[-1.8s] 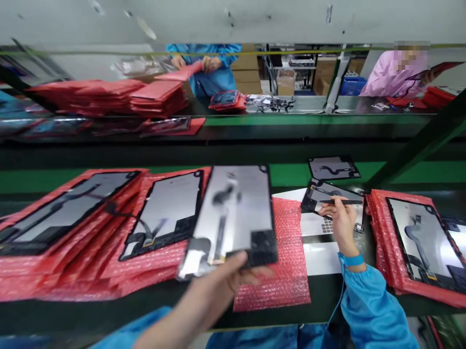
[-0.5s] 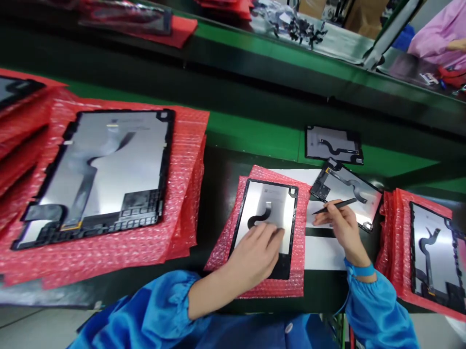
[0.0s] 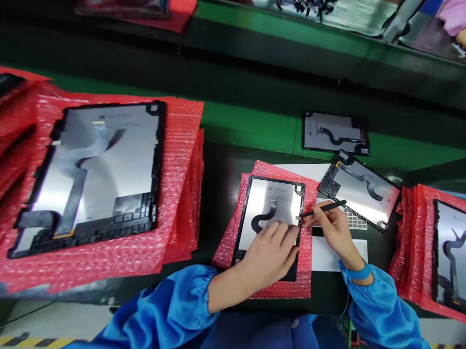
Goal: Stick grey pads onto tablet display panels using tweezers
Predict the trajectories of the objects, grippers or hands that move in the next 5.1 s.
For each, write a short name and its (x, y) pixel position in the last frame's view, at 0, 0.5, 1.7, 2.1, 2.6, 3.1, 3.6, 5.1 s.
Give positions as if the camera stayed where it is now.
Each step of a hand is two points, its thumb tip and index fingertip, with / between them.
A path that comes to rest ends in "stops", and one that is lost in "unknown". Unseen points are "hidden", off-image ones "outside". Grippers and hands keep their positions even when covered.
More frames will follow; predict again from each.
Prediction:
black tweezers: (326, 207) (325, 208) (396, 246) (395, 244) (400, 245) (398, 243) (400, 245) (275, 193)
left hand: (294, 246)/(297, 229) (296, 245)/(300, 219) (360, 293)/(359, 255) (356, 292)/(358, 256) (357, 291)/(358, 256) (354, 287)/(360, 255) (353, 287)/(360, 255) (243, 229)/(249, 204)
right hand: (314, 207)/(313, 210) (313, 208)/(312, 211) (382, 241)/(376, 238) (381, 239)/(375, 239) (384, 241)/(379, 239) (384, 239)/(379, 237) (385, 240)/(381, 239) (258, 192)/(261, 196)

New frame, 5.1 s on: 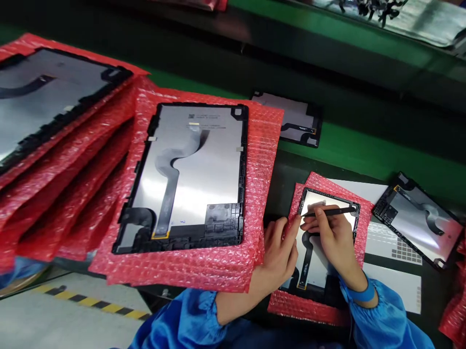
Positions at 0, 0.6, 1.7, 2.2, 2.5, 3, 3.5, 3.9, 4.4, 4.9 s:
black tweezers: (331, 211) (379, 235) hidden hidden hidden (434, 248) (456, 274) (425, 251) (427, 251) (408, 246)
tablet display panel with flex cable: (324, 246) (319, 246) (183, 170) (186, 173) stops
tablet display panel with flex cable: (288, 118) (288, 118) (288, 118) (256, 107) (239, 101) (266, 138) (292, 212) (294, 217) (294, 223) (300, 228)
red bubble wrap sleeve: (323, 254) (322, 262) (193, 250) (211, 229) stops
left hand: (291, 242)/(300, 217) (286, 228)/(288, 237) (135, 116)/(99, 75) unknown
right hand: (316, 208)/(311, 210) (371, 228)/(361, 227) unknown

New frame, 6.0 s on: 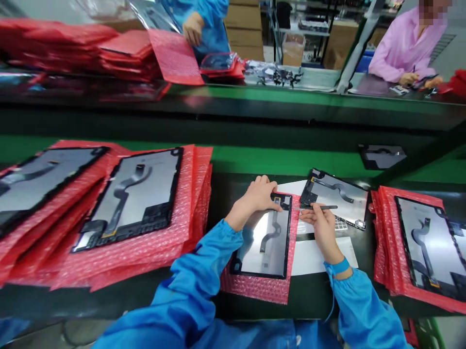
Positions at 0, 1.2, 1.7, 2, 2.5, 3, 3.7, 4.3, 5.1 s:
black tweezers: (320, 207) (333, 208) (309, 220) (308, 221) (308, 222) (336, 219) (375, 238) (379, 240) (265, 207)
left hand: (281, 212)/(274, 195) (242, 274)/(232, 282) (265, 268)/(270, 270) (280, 249)/(285, 234) (280, 250)/(285, 234) (280, 247)/(286, 230) (349, 290)/(349, 257) (347, 289)/(348, 258) (240, 233)/(241, 219)
right hand: (315, 202)/(311, 205) (327, 202)/(322, 204) (299, 217)/(300, 221) (296, 220)/(298, 224) (295, 222)/(296, 225) (326, 217)/(326, 219) (361, 237)/(360, 239) (365, 237)/(364, 240) (252, 206)/(258, 212)

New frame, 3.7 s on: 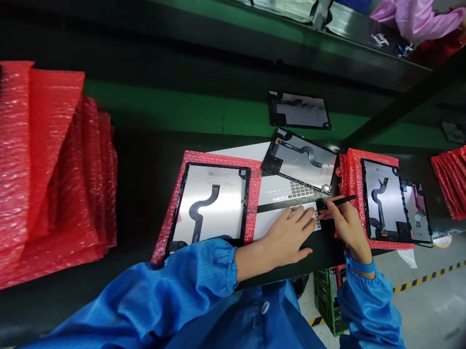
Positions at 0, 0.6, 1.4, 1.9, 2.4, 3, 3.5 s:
black tweezers: (339, 202) (343, 202) (207, 176) (210, 175) (211, 176) (249, 179) (276, 182)
tablet display panel with flex cable: (211, 208) (211, 208) (223, 218) (228, 215) (229, 216) (224, 219) (136, 208)
red bubble wrap sleeve: (210, 208) (210, 208) (210, 208) (210, 208) (210, 208) (207, 228) (46, 262)
left hand: (311, 250)/(313, 221) (310, 249)/(313, 222) (180, 212)/(179, 193) (185, 213)/(184, 196) (184, 216)/(189, 193) (176, 207)/(180, 213) outside
right hand: (327, 201)/(325, 203) (330, 202)/(329, 204) (188, 175)/(204, 183) (192, 175)/(205, 182) (191, 176)/(203, 182) (235, 175)/(244, 181) (281, 171)/(278, 174)

